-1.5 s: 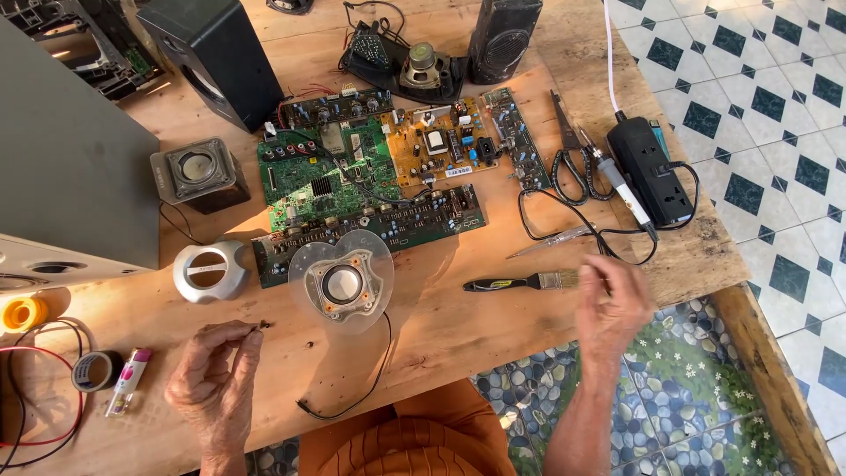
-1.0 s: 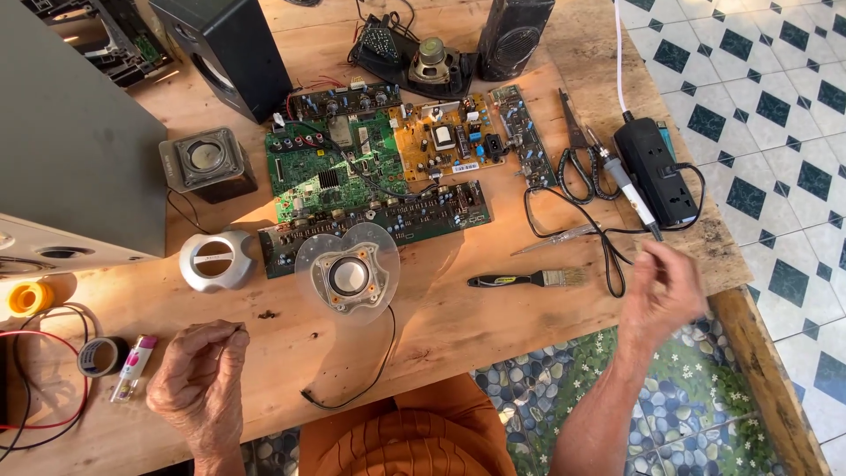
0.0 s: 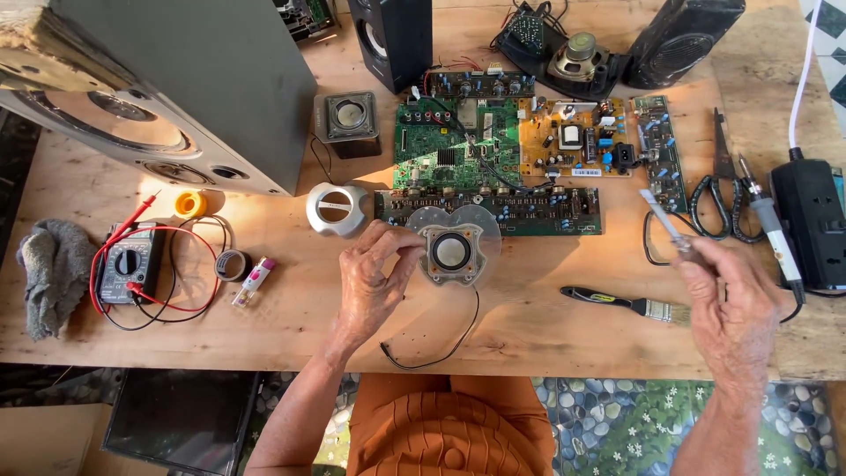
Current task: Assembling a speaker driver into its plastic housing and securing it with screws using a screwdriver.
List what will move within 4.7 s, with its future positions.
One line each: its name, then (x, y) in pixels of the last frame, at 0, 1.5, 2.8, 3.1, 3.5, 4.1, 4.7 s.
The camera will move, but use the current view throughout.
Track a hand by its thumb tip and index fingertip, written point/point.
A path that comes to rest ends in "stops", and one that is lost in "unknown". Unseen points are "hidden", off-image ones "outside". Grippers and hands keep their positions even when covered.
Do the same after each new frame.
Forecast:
clear-handled tester screwdriver: (671, 230) (520, 211) (570, 220) (512, 209) (502, 214) hidden hidden
left hand: (415, 244)/(422, 245) (420, 220)/(428, 223) (427, 223)/(433, 224) (409, 224)/(412, 225) (405, 237)/(409, 236) (339, 284)/(345, 282) (335, 279)/(338, 276)
right hand: (687, 260)/(693, 240) (507, 214)/(514, 201) (556, 200)/(554, 202) (491, 212)/(505, 202) (481, 223)/(489, 214) (447, 279)/(436, 223) (456, 263)/(452, 214)

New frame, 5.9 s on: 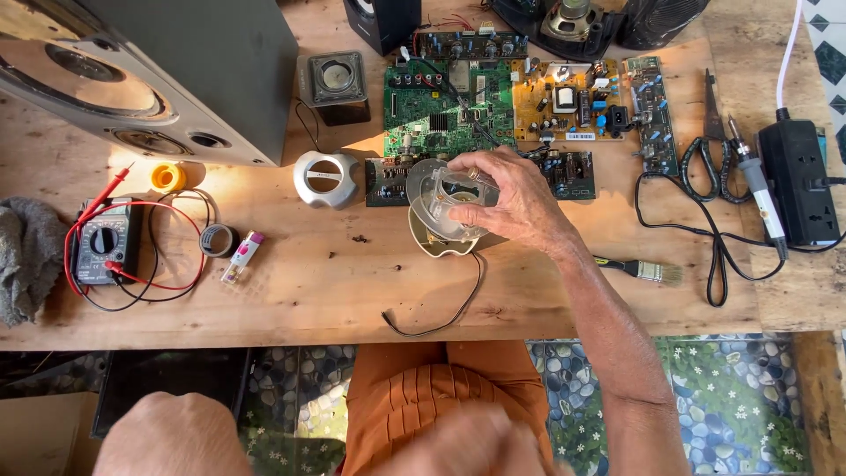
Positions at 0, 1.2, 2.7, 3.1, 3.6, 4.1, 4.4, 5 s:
clear apple-shaped plastic cover plate: (448, 198) (453, 201) (469, 195) (477, 188) (492, 181) (490, 194) (488, 199) (469, 213)
beige speaker housing with driver and cable: (443, 231) (446, 231) (451, 234) (462, 236) (472, 234) (472, 240) (472, 243) (462, 241)
clear-handled tester screwdriver: hidden hidden (517, 176) (526, 163) (544, 150) (546, 161) (547, 164) (534, 188)
left hand: (268, 379)/(399, 272) (453, 270)/(411, 196) (461, 271)/(423, 206) (471, 274)/(432, 204) (481, 275)/(439, 199) stops
right hand: (448, 214)/(451, 167) (453, 228)/(459, 173) (478, 205)/(480, 172) (486, 189)/(483, 164) (503, 178)/(499, 153) (506, 197)/(501, 163) (505, 199)/(502, 160) (478, 238)/(484, 185)

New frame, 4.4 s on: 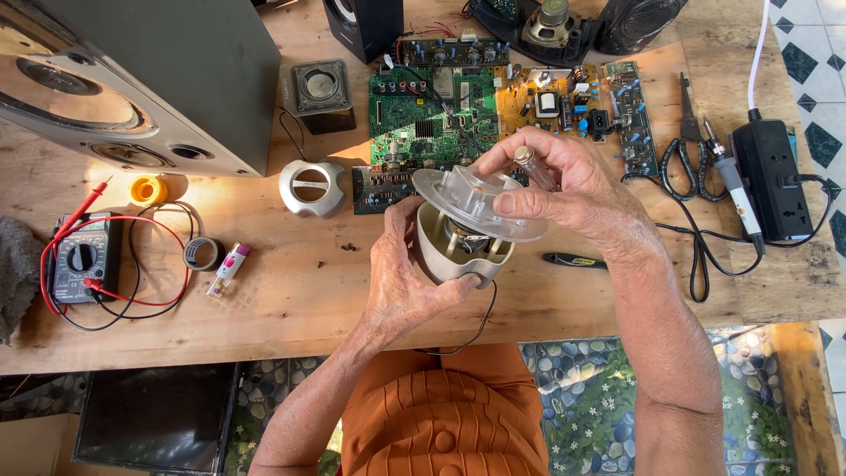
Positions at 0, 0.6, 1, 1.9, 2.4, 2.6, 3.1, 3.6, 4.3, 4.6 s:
clear apple-shaped plastic cover plate: (477, 204) (459, 218) (450, 233) (435, 254) (443, 266) (451, 268) (445, 245) (436, 240) (437, 246) (443, 250)
beige speaker housing with driver and cable: (463, 247) (453, 246) (451, 246) (440, 263) (445, 274) (453, 274) (446, 248) (438, 244) (437, 250) (443, 255)
clear-handled tester screwdriver: (534, 168) (522, 191) (496, 214) (493, 246) (531, 236) (524, 237) (505, 222) (501, 223) (510, 253) (517, 243)
left hand: (476, 283)/(428, 203) (475, 277)/(430, 205) (465, 274)/(427, 211) (465, 291)/(412, 233) (466, 301)/(414, 241) (471, 303)/(424, 242) (456, 279)/(420, 218) (444, 277)/(404, 214) (448, 286)/(405, 228) (448, 282)/(411, 242)
right hand: (494, 203)/(490, 165) (469, 243)/(473, 190) (459, 259)/(459, 213) (461, 298)/(455, 231) (485, 264)/(491, 216) (494, 241)/(496, 219) (477, 226)/(478, 219) (472, 220)/(469, 215) (497, 261)/(505, 257) (498, 246)/(508, 246)

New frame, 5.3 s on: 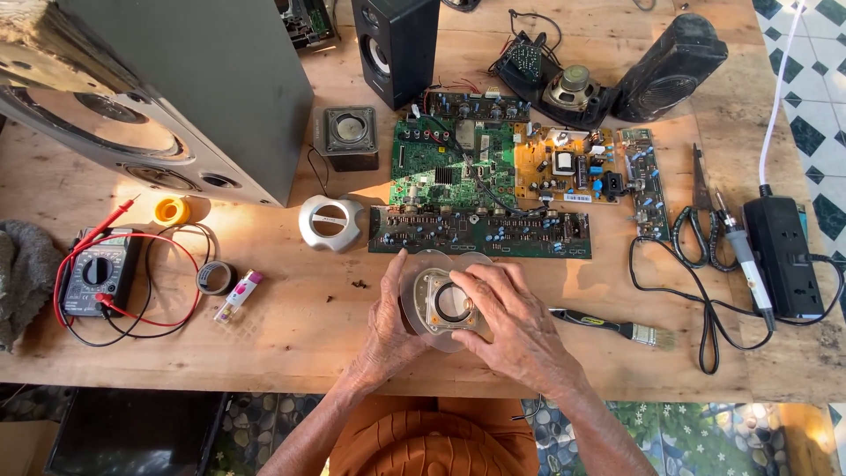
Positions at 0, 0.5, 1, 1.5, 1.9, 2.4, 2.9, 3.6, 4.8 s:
clear apple-shaped plastic cover plate: (446, 300) (445, 300) (445, 303) (446, 317) (444, 302) (444, 299) (444, 299) (443, 299) (431, 299)
beige speaker housing with driver and cable: (447, 304) (447, 304) (445, 309) (444, 324) (445, 306) (444, 300) (445, 301) (444, 301) (436, 307)
clear-handled tester screwdriver: (472, 305) (470, 308) (469, 313) (470, 337) (468, 308) (465, 295) (464, 299) (512, 307) (464, 275)
left hand: (451, 329)/(401, 253) (452, 332)/(405, 256) (448, 330)/(406, 263) (444, 331)/(410, 279) (443, 333)/(406, 258) (445, 337)/(406, 254) (427, 355)/(397, 260) (335, 295)/(325, 296) (426, 287)/(426, 285)
right hand: (454, 336)/(456, 274) (456, 331)/(452, 278) (456, 335)/(451, 283) (458, 340)/(452, 302) (453, 334)/(447, 282) (450, 330)/(445, 277) (450, 331)/(444, 277) (483, 316)/(487, 280) (427, 277)/(436, 285)

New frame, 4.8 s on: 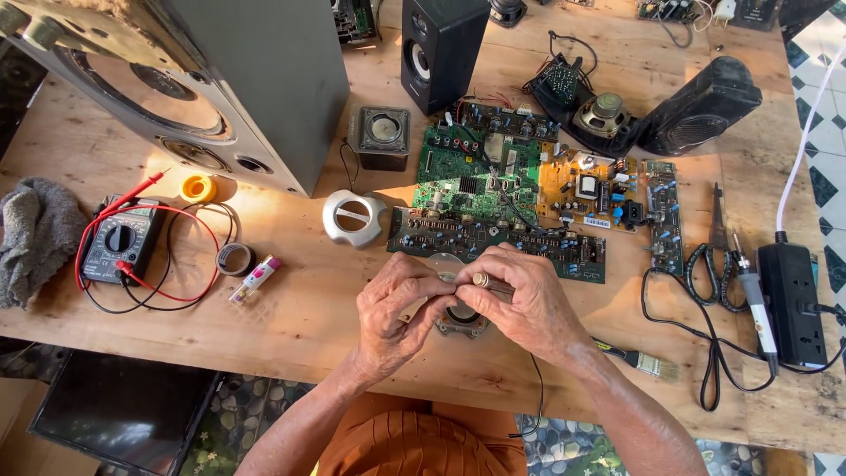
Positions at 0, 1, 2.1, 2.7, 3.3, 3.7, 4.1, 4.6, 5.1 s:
clear-handled tester screwdriver: (493, 284) (504, 271) (463, 257) (459, 256) (459, 254) (456, 256) stops
left hand: (456, 291)/(456, 289) (476, 294)/(465, 268) (468, 336)/(443, 291) (464, 324)/(442, 292) stops
right hand: (457, 282)/(464, 291) (470, 288)/(478, 296) (454, 277)/(469, 281) (453, 276)/(478, 271) (454, 278)/(464, 279) (451, 278)/(465, 278) (445, 280)/(465, 278) (452, 280)/(471, 274) (445, 282)/(458, 280)

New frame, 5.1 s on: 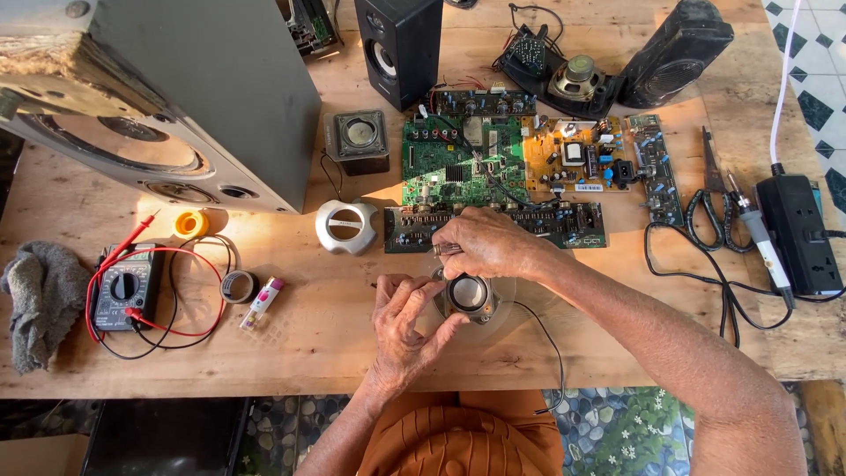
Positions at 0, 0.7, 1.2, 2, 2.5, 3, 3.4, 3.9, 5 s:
clear-handled tester screwdriver: (447, 250) (453, 246) (486, 233) (551, 257) (520, 255) (528, 251) (556, 274) (499, 279) (496, 277)
left hand: (467, 311)/(445, 286) (467, 313)/(445, 286) (467, 315)/(442, 283) (444, 274)/(450, 267) (451, 268)/(455, 268) (446, 272)/(451, 264) (437, 278)/(446, 267) (437, 289)/(446, 271) (439, 281)/(448, 269)
right hand: (444, 275)/(457, 270) (445, 276)/(460, 271) (468, 251)/(468, 247) (536, 257)/(531, 261) (503, 264)/(506, 261) (509, 259)/(511, 256) (542, 287)/(530, 255) (501, 291)/(487, 269) (496, 286)/(483, 267)

